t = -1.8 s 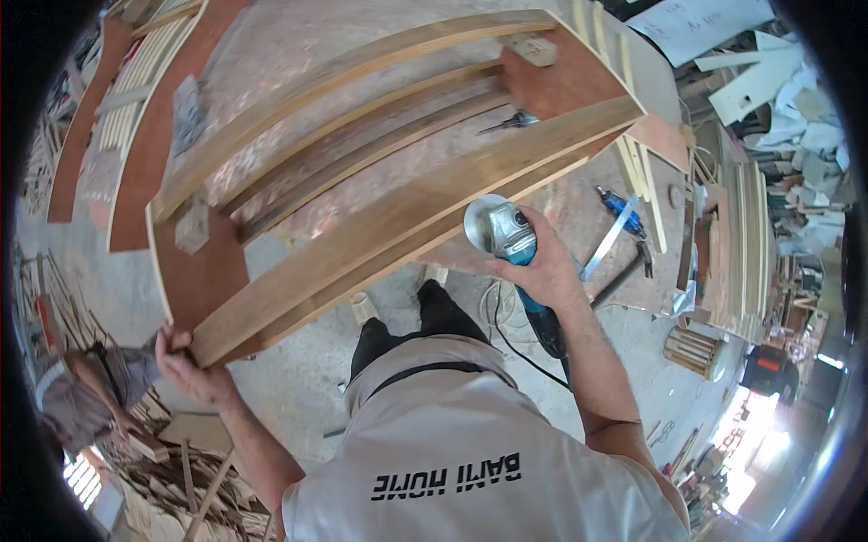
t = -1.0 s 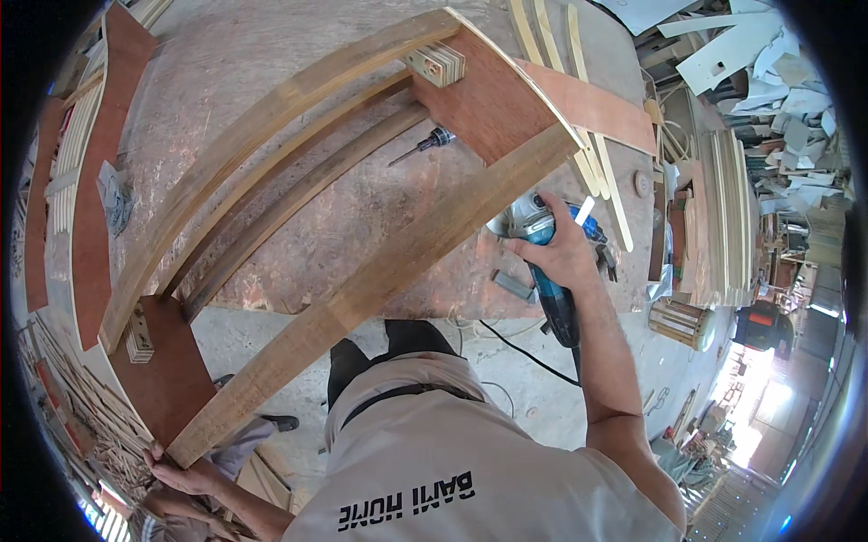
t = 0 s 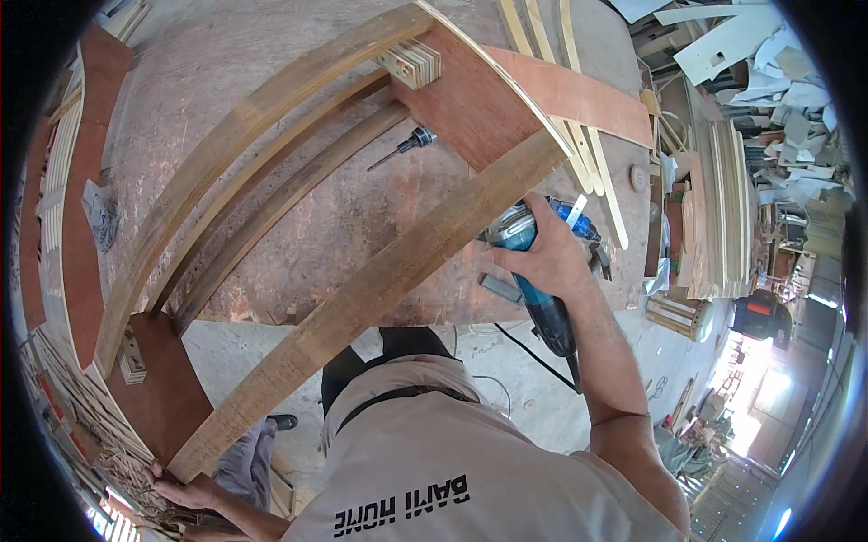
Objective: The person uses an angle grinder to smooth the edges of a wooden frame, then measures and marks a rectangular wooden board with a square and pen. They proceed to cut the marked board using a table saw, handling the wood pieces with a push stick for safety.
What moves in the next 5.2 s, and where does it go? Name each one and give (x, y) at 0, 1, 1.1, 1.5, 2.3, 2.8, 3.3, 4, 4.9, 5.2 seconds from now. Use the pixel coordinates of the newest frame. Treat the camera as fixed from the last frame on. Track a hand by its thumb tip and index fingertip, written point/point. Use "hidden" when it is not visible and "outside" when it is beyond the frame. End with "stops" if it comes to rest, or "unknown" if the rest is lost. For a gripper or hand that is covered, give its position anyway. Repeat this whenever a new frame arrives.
wooden frame with plywood ends: (301, 217) (309, 212) (307, 215) (306, 218) (284, 237) (231, 295) (230, 295) (220, 200) (287, 248) (300, 278)
teal angle grinder: (529, 264) (526, 274) (525, 273) (508, 277) (522, 281) (380, 384) (263, 465) (566, 378) (617, 276) (630, 252)
left hand: (160, 469)/(144, 468) (155, 480)/(143, 467) (157, 485)/(144, 466) (160, 473)/(146, 467) (155, 477)/(144, 460) (159, 475)/(149, 453) (135, 447)/(127, 424) (110, 364)/(122, 350) (226, 453)/(229, 434) (229, 470)/(237, 443)
right hand: (494, 251)/(521, 191) (497, 262)/(530, 202) (492, 255)/(526, 196) (479, 254)/(524, 206) (497, 273)/(529, 210) (358, 380)/(358, 311) (286, 464)/(249, 412) (612, 378)/(597, 353) (624, 277)/(613, 270) (616, 259)/(610, 257)

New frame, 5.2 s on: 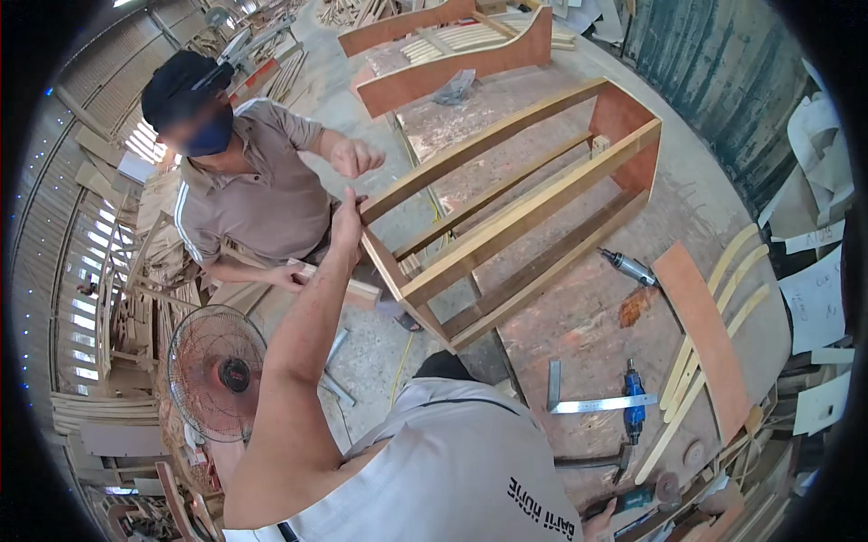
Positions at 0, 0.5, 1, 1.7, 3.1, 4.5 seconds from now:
wooden frame with plywood ends: (515, 210) (511, 215) (511, 215) (500, 197) (487, 179) (488, 165)
left hand: (350, 188)/(367, 199) (338, 276)/(350, 280) (340, 236)/(351, 240) (411, 181)/(421, 188) (405, 185)/(420, 196) (442, 221)/(450, 221)
right hand: (616, 496)/(612, 495) (646, 479)/(655, 491) (518, 334)/(538, 316) (455, 329)/(478, 311) (420, 304)/(462, 288) (549, 273)/(557, 262)

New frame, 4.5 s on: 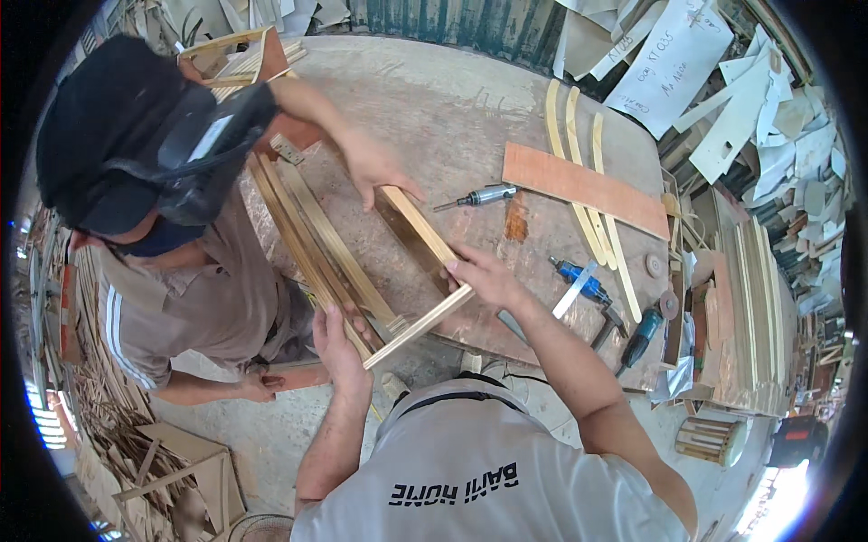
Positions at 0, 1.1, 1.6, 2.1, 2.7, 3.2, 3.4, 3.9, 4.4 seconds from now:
wooden frame with plywood ends: (346, 230) (343, 150) stops
long reddish plywood board: (589, 188) (578, 184) (564, 217) (538, 158) (306, 133) stops
left hand: (328, 306)/(331, 298) (418, 280)/(413, 280) (513, 321)/(501, 305) (453, 366)/(444, 363) (423, 373)/(421, 377) (395, 391)/(397, 395) stops
right hand: (448, 264)/(441, 248) (571, 197)/(562, 202) (560, 240)/(554, 247) (538, 183)/(541, 161) (518, 290)/(515, 269) (503, 317)/(500, 301) (494, 322)/(488, 307) (494, 318)/(486, 306) (452, 174)/(439, 168)

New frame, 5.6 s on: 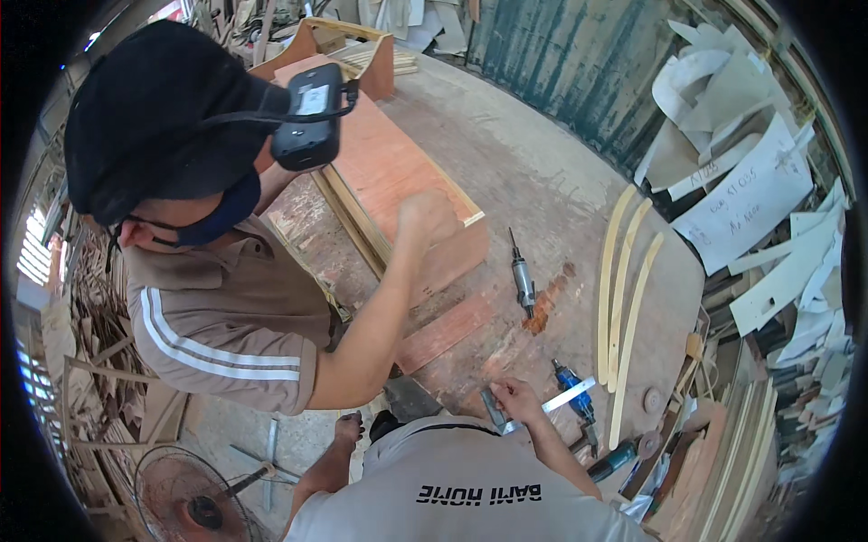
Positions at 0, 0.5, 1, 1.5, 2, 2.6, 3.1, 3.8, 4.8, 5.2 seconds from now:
right hand: (493, 385)/(492, 388) (484, 373)/(485, 371) (474, 387)/(474, 380) (471, 390)/(473, 386) (473, 392)/(474, 386) (474, 392)/(477, 387) (474, 392)/(478, 387) (469, 394)/(472, 390) (467, 401)/(468, 396) (465, 402)/(467, 395)

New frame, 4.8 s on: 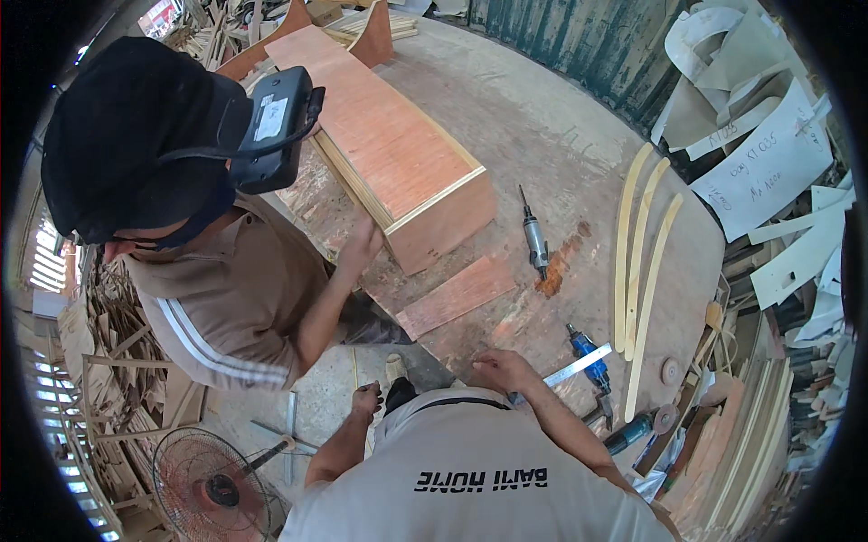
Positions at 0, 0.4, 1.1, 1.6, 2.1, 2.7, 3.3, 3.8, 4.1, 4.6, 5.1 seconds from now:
left hand: (378, 382)/(378, 387) (378, 386)/(377, 390) (377, 389)/(378, 394) (416, 374)/(413, 365) (581, 448)/(608, 429) (573, 444)/(587, 432) (579, 454)/(589, 441) (580, 453)/(599, 440) (572, 432)/(586, 417) (462, 265)/(464, 247) (422, 290)/(429, 281)
right hand: (477, 368)/(478, 363) (475, 369)/(478, 362) (472, 375)/(477, 368) (470, 374)/(474, 371) (405, 358)/(381, 373) (404, 356)/(373, 376) (412, 351)/(375, 370) (398, 359)/(370, 376) (417, 319)/(387, 331) (488, 288)/(464, 287) (498, 280)/(482, 283)

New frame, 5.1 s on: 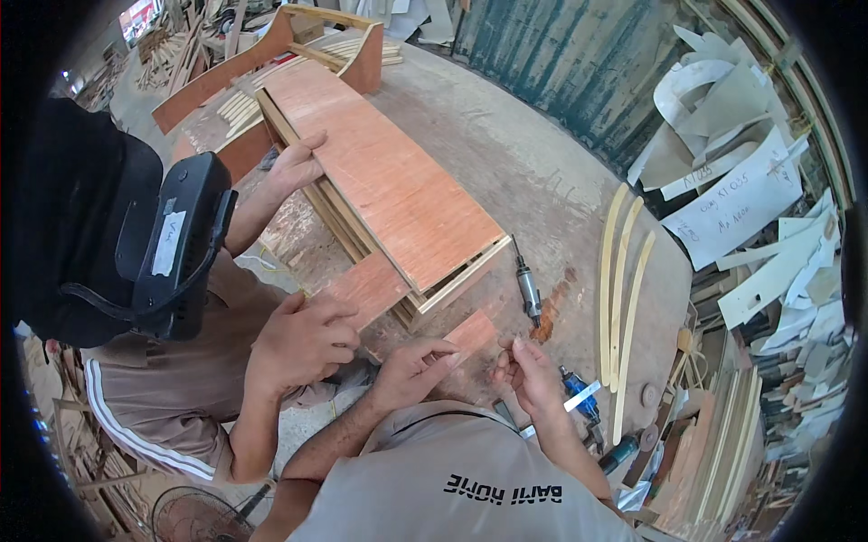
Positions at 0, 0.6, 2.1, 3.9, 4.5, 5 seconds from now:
long reddish plywood board: (380, 165) (380, 165) (380, 165) (380, 178) (377, 169) (448, 220)
left hand: (454, 362)/(456, 350) (440, 354)/(440, 346) (400, 343)/(400, 331) (362, 191)/(345, 188) (359, 177)/(360, 184) (428, 241)/(424, 244)
right hand: (518, 343)/(501, 345) (522, 351)/(505, 354) (488, 282)/(480, 263) (470, 226)/(475, 210) (484, 227)/(496, 214) (560, 302)/(541, 281)

